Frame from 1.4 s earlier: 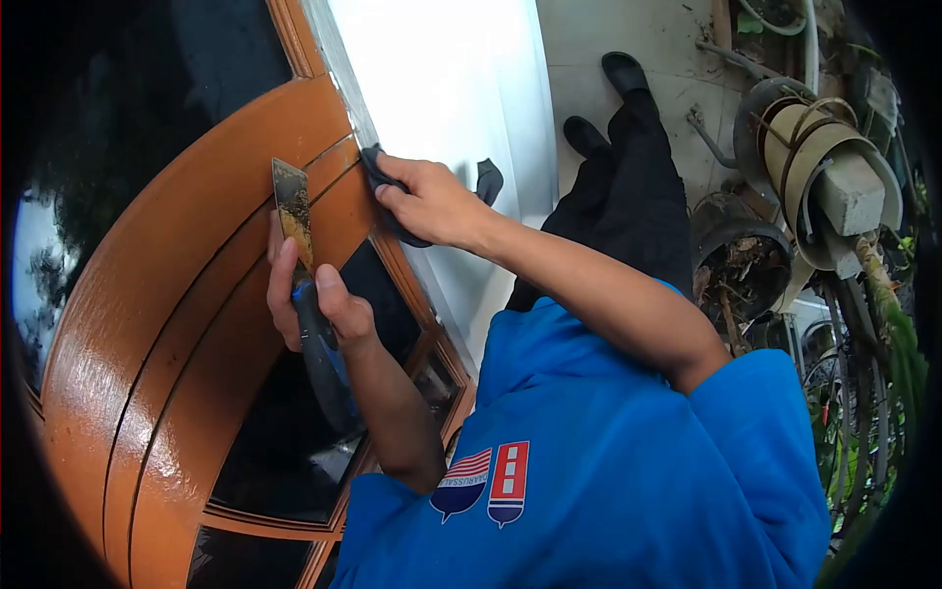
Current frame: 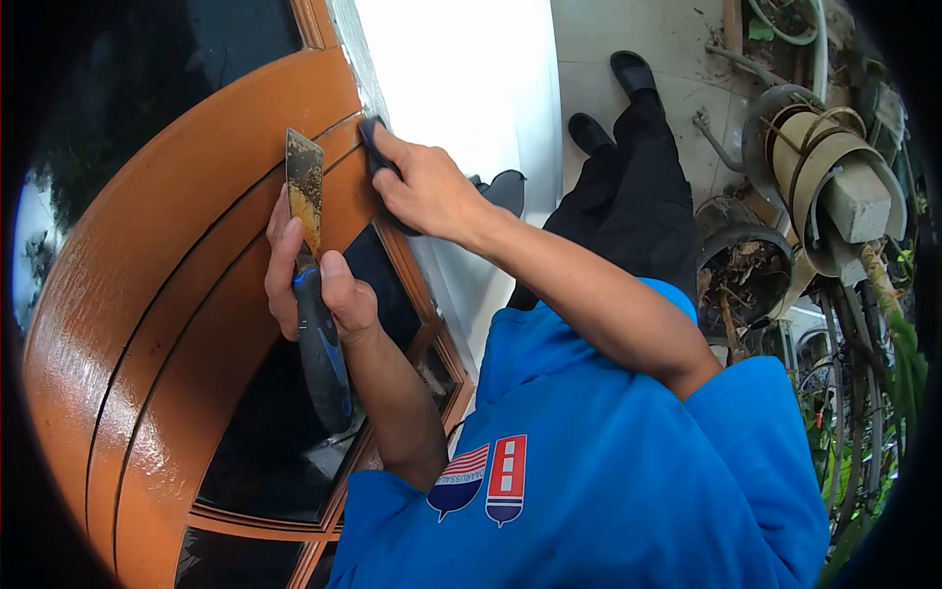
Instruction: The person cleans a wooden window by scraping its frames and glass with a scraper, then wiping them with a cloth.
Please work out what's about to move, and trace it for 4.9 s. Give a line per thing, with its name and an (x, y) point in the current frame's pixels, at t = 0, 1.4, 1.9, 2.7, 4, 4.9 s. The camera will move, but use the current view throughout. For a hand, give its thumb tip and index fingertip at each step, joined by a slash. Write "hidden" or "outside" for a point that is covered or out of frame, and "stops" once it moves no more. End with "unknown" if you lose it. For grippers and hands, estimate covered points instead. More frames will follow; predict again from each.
paint scraper with black and blue handle: (308, 280) (304, 293) (317, 279) (375, 212) (371, 184) (313, 245)
dark grey cloth with red patch: (378, 159) (473, 184) (464, 179) (433, 189) (498, 198) (371, 138)
left hand: (324, 254)/(282, 214) (322, 274)/(281, 228) (332, 252)/(306, 201) (385, 171)/(366, 139) (398, 170)/(371, 157) (325, 217)/(303, 216)
right hand: (384, 174)/(381, 153) (373, 182)/(373, 131) (387, 212)/(361, 164) (391, 250)/(404, 156) (389, 273)/(386, 185) (369, 155)/(366, 131)

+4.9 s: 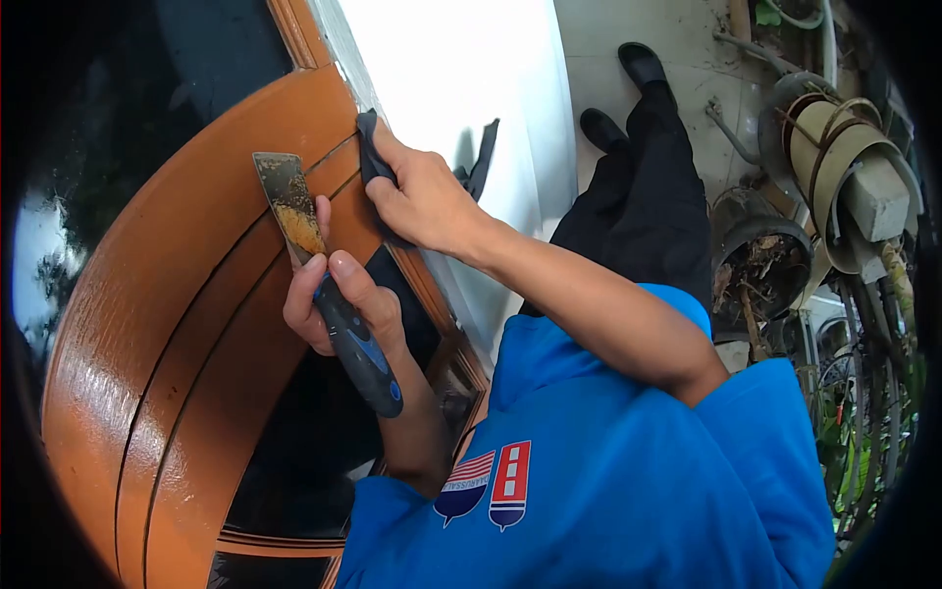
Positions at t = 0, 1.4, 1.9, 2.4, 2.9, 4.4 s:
paint scraper with black and blue handle: (322, 283) (331, 267) stops
dark grey cloth with red patch: (375, 159) (364, 145) (375, 162) (351, 106) (458, 133) (377, 167)
left hand: (333, 253)/(310, 254) (344, 235)/(321, 227) stops
right hand: (375, 178)/(370, 151) (370, 170)/(355, 108) (380, 185)/(362, 125) (360, 133)/(354, 112) (360, 149)/(353, 92) (386, 197)/(371, 156)

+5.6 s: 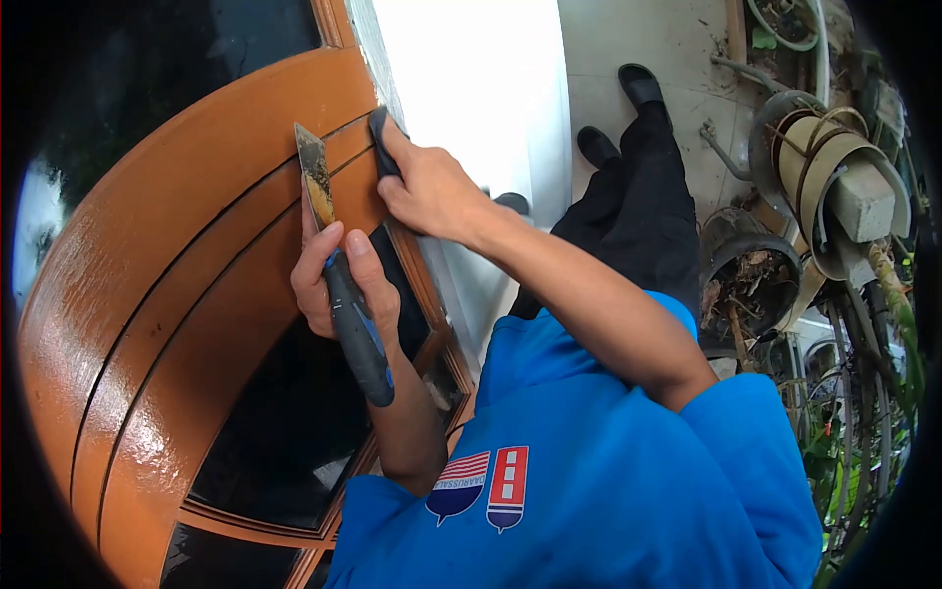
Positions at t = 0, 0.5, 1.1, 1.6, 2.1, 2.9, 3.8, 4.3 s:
paint scraper with black and blue handle: (337, 267) (400, 288) (367, 323) (356, 333) (351, 339) (306, 355) (278, 438) (273, 471)
dark grey cloth with red patch: (384, 147) (464, 199) (392, 175) (383, 186) (470, 176) (441, 230) (357, 246) (348, 262)
left hand: (350, 233)/(331, 224) (414, 259)/(403, 247) (378, 297)/(360, 295) (365, 301)/(349, 304) (360, 310)/(341, 312) (312, 331)/(292, 337) (292, 432)/(250, 445) (276, 464)/(251, 484)
right hand: (393, 181)/(387, 114) (463, 226)/(453, 196) (393, 203)/(388, 150) (389, 219)/(368, 173) (381, 202)/(360, 140) (351, 267)/(328, 195) (289, 350)/(247, 311) (276, 368)/(245, 339)

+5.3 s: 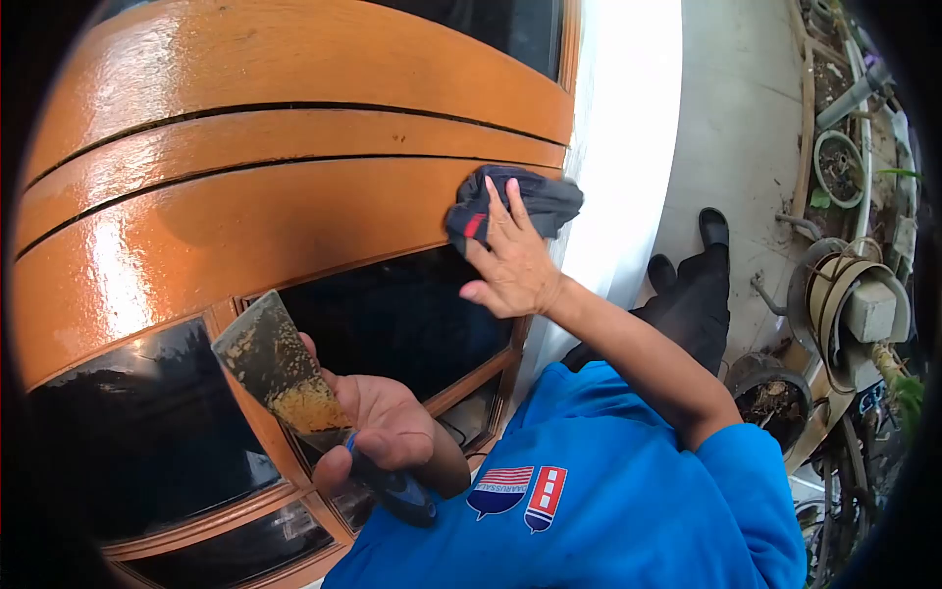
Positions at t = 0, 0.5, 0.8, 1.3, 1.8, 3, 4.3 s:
paint scraper with black and blue handle: (336, 431) (315, 455) (338, 427) (330, 410) (302, 424) (376, 357) (543, 223)
dark grey cloth with red patch: (515, 203) (548, 161) (530, 178) (536, 129) (446, 72) (576, 146) (666, 269)
left hand: (347, 440)/(316, 454) (329, 461)/(298, 475) (357, 433)/(328, 447) (356, 422)/(329, 439) (329, 436)/(301, 449) (383, 358)/(358, 350) (564, 206)/(544, 199)
right hand: (455, 292)/(456, 243) (457, 210)/(466, 165) (411, 253)/(426, 177) (436, 143)/(461, 77) (349, 187)/(344, 129) (493, 134)/(520, 97) (555, 304)/(592, 214)

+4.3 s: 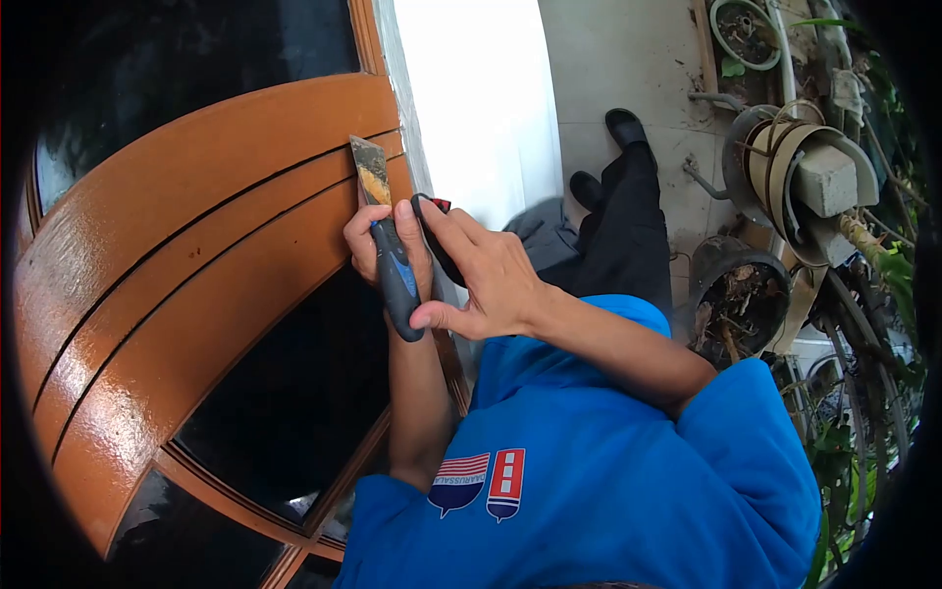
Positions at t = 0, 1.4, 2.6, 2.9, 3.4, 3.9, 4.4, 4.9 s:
paint scraper with black and blue handle: (386, 236) (334, 181) (324, 327) (276, 390) (310, 382) (340, 400) (359, 392) (380, 299)
dark grey cloth with red patch: (533, 236) (466, 186) (428, 127) (360, 112) (434, 203) (428, 198) (448, 238) (519, 265)
left hand: (400, 208)/(378, 208) (300, 222)/(346, 156) (336, 307)/(320, 313) (287, 379)/(270, 392) (321, 367)/(304, 377) (352, 384)/(336, 393) (372, 372)/(355, 379) (397, 275)/(390, 268)
right hand: (412, 329)/(427, 207) (310, 274)/(341, 197) (358, 148)/(359, 113) (308, 224)/(295, 177) (427, 270)/(405, 225) (424, 238)/(406, 197) (404, 269)/(383, 233) (455, 316)/(446, 265)

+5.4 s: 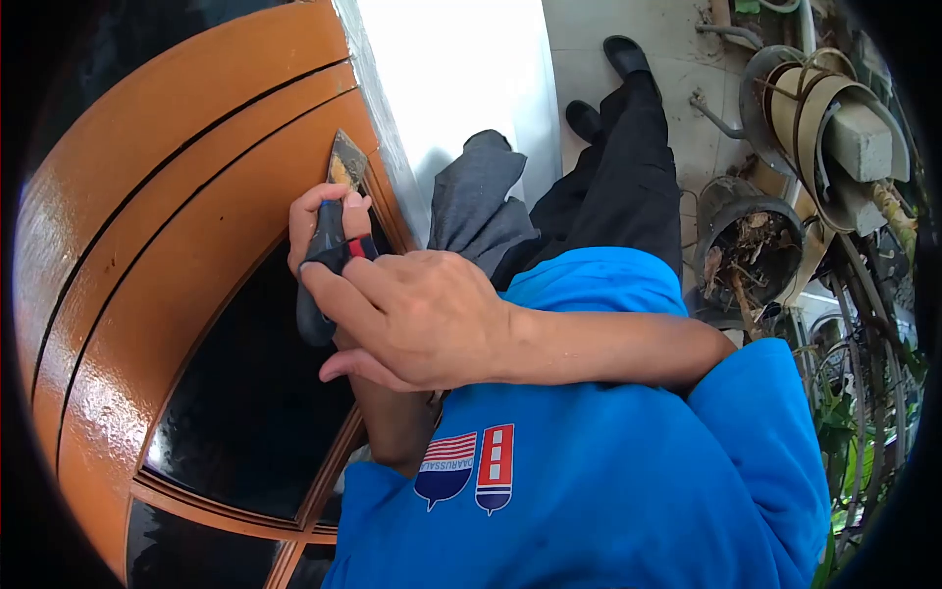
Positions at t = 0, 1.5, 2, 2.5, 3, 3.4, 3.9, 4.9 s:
paint scraper with black and blue handle: (330, 228) (369, 198) (369, 197) (375, 198) (315, 263) (309, 291) (300, 303) (307, 286)
dark grey cloth with red patch: (471, 214) (502, 189) (501, 185) (506, 192) (459, 174) (448, 163) (442, 165) (441, 125)
left hand: (350, 195)/(338, 193) (381, 165)/(378, 171) (379, 166)/(376, 172) (384, 166)/(380, 169) (330, 220)/(319, 218) (320, 254)/(306, 248) (310, 266)/(294, 261) (318, 248)/(305, 243)
right hand: (331, 371)/(323, 284) (362, 296)/(396, 261) (363, 296)/(390, 257) (376, 300)/(383, 240) (438, 182)/(441, 153) (392, 207)/(373, 150) (379, 213)/(352, 151) (357, 123)/(347, 63)

